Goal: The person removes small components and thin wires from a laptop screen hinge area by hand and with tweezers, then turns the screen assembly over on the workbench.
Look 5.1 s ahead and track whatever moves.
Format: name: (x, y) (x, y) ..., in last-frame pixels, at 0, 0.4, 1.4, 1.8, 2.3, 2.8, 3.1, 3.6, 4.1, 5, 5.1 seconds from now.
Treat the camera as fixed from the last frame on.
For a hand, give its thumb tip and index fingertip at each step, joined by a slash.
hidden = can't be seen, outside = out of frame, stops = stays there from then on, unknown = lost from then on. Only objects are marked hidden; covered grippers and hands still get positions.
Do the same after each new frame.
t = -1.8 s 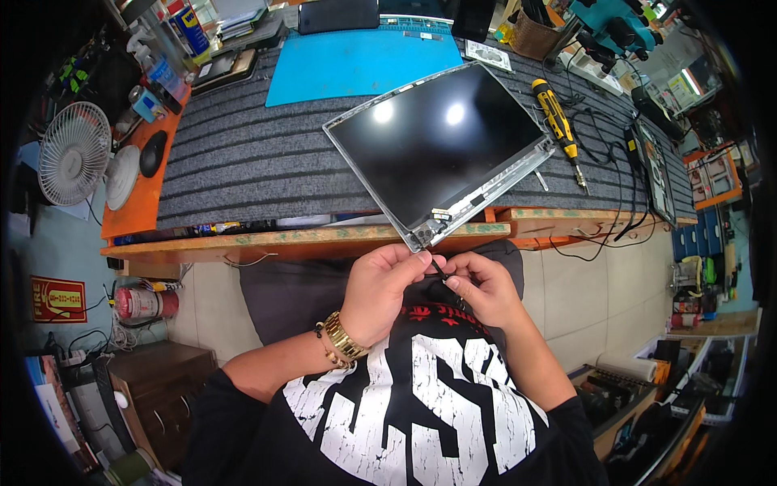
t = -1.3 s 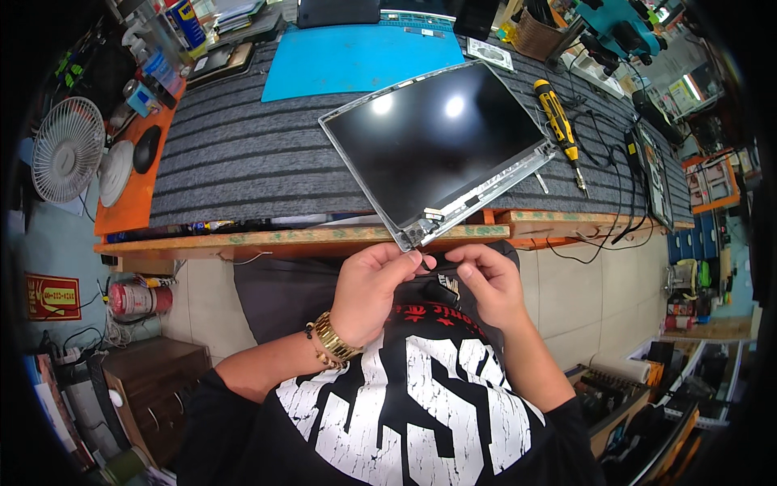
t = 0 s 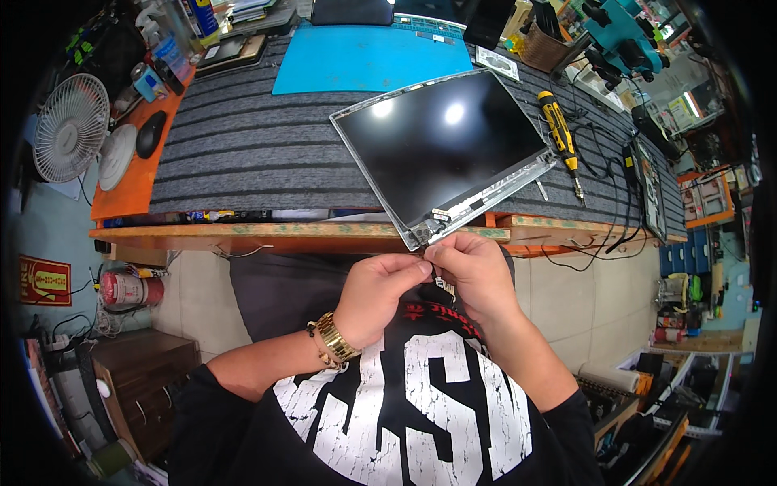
thin black adhesive strip: (433, 267) (427, 256) (455, 285) (465, 294) (478, 309) (485, 318) (488, 321) (489, 324) (490, 328) (527, 346) (526, 346)
left hand: (422, 268)/(430, 270) (411, 254)/(423, 255) (423, 253)/(433, 258) (424, 254)/(434, 258) (422, 253)/(435, 262) (423, 254)/(435, 261) (425, 253)/(434, 257) (423, 252)/(435, 261) (421, 249)/(432, 256) (503, 361)/(511, 336) (506, 363)/(516, 338)
right hand: (427, 248)/(429, 254) (431, 251)/(427, 257) (474, 303)/(471, 305) (489, 324)/(487, 322) (505, 345)/(506, 347) (523, 368)/(526, 365) (529, 373)/(531, 372) (532, 385)/(534, 385) (539, 397)/(542, 397) (536, 353)/(543, 352) (535, 352)/(542, 351)

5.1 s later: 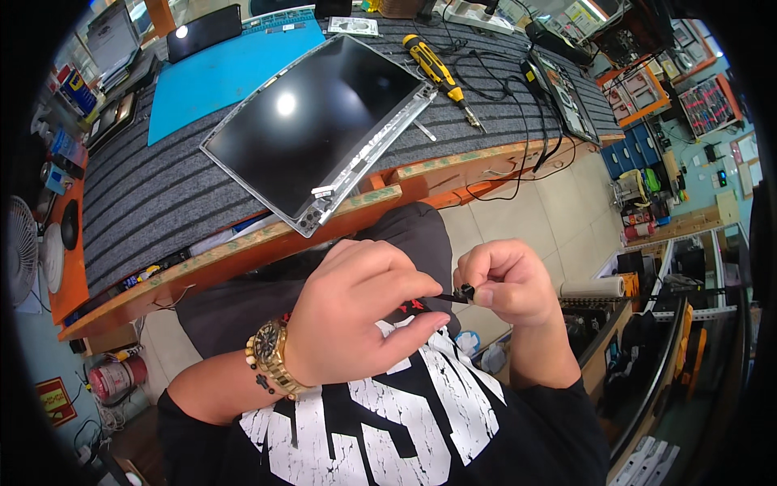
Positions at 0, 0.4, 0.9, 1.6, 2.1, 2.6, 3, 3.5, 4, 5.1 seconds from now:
thin black adhesive strip: (459, 295) (446, 281) (439, 276) (440, 276) (441, 284) (439, 285) (440, 288) (436, 287) (440, 289) (425, 268)
left hand: (435, 322)/(431, 293) (426, 295)/(427, 282) (413, 277)/(418, 275) (411, 279)/(413, 256) (423, 283)/(425, 283) (412, 288)/(424, 276) (415, 291)/(424, 280) (413, 286)/(419, 275) (415, 295)/(418, 285) (340, 276)/(336, 290)
right hand: (471, 298)/(478, 295) (453, 287)/(458, 283) (446, 282)/(450, 280) (454, 276)/(459, 274) (447, 287)/(454, 286) (447, 289)/(452, 287) (445, 288)/(450, 287) (443, 289)/(449, 288) (443, 288)/(448, 286) (494, 258)/(497, 257)

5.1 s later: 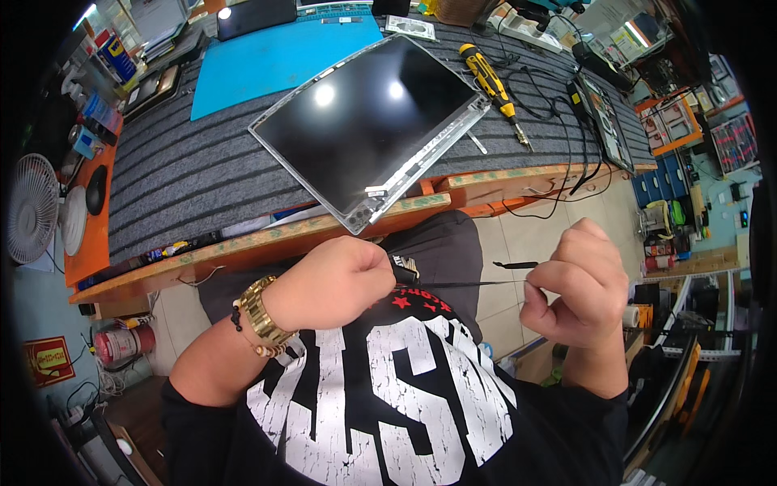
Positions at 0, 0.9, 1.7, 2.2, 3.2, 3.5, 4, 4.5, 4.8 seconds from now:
thin black adhesive strip: (467, 283) (433, 289) (394, 271) (362, 273) (319, 231) (313, 217) (337, 191) (327, 225) (306, 219)
left hand: (381, 280)/(375, 293) (366, 271)/(368, 275) (345, 245)/(336, 240) (301, 246)/(299, 243) (264, 221)/(253, 214) (230, 187)/(215, 181) (208, 148)/(208, 153) (275, 184)/(277, 183) (249, 148)/(254, 150)
right hand: (533, 281)/(539, 280) (479, 301)/(484, 298) (421, 302)/(422, 274) (434, 301)/(429, 244) (366, 262)/(373, 245) (408, 267)/(419, 258) (461, 258)/(477, 248) (372, 254)/(380, 253) (355, 253)/(374, 242)

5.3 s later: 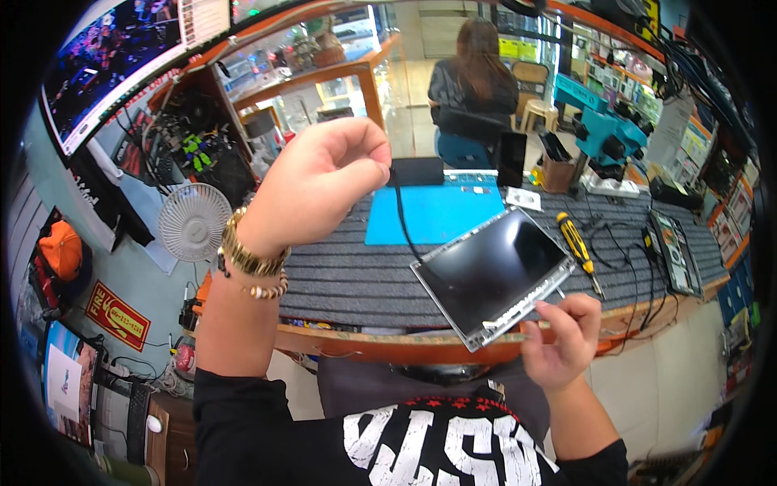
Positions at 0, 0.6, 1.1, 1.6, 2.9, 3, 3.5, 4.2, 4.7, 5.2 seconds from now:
laptop screen assembly: (494, 273) (494, 273) (494, 273) (494, 273) (494, 273) (494, 273) (486, 277) (451, 288) (442, 291) (442, 291)
thin black adhesive strip: (403, 222) (327, 54) (326, 51) (330, 51) hidden hidden hidden hidden hidden hidden
metal tweezers: (561, 293) (561, 293) (561, 293) (561, 293) (561, 293) (561, 293) (561, 293) (553, 280) (557, 277) (561, 265)
left hand: (378, 169)/(378, 172) (312, 8)/(304, 11) (311, 1)/(300, 6) (307, 4)/(289, 1) (362, 208)/(351, 174) (419, 320)/(411, 280) (469, 355)/(465, 350) (357, 327)/(350, 322) (351, 309)/(343, 295) (352, 291)/(352, 285)
right hand: (527, 322)/(539, 304) (590, 277)/(593, 266) (588, 285)/(592, 271) (587, 284)/(591, 272) (588, 278)/(590, 268) (587, 279)/(590, 269) (587, 278)/(589, 270) (569, 292)/(573, 284) (564, 288)/(573, 293) (505, 276)/(521, 259)

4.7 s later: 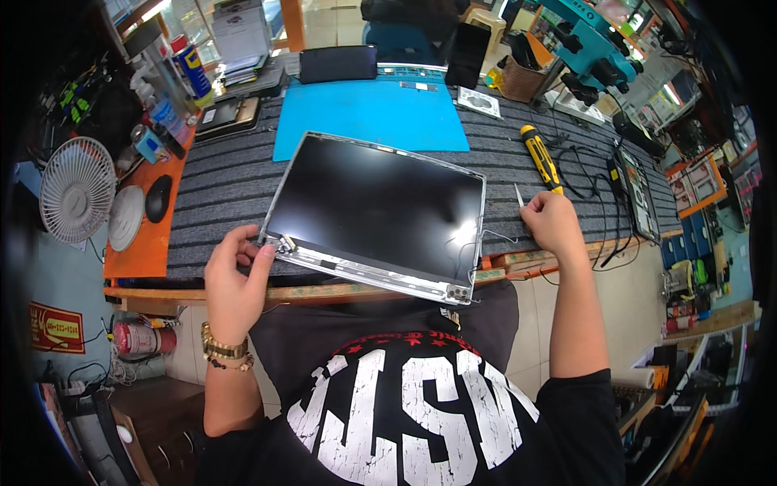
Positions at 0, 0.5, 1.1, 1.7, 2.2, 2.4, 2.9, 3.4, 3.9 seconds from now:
laptop screen assembly: (378, 213) (378, 212) (376, 243) (436, 170) (413, 142) (390, 148) (375, 151) (421, 137) (396, 144)
metal tweezers: (521, 199) (537, 191) (537, 191) (537, 191) (537, 191) (537, 191) (537, 191) hidden hidden
left hand: (265, 250)/(254, 233) (264, 226)/(263, 217) (328, 301)/(338, 314) (366, 196)/(413, 191) (363, 180)/(423, 188) (354, 188)/(419, 194) (339, 183)/(413, 188) (343, 193)/(389, 184) (303, 207)/(345, 179)
right hand: (524, 211)/(533, 217) (457, 194)/(475, 173) (455, 271)/(480, 259) (531, 253)/(549, 224) (528, 324)/(493, 229) (509, 348)/(462, 261) (486, 352)/(439, 281) (542, 259)/(568, 180) (535, 249)/(566, 184)

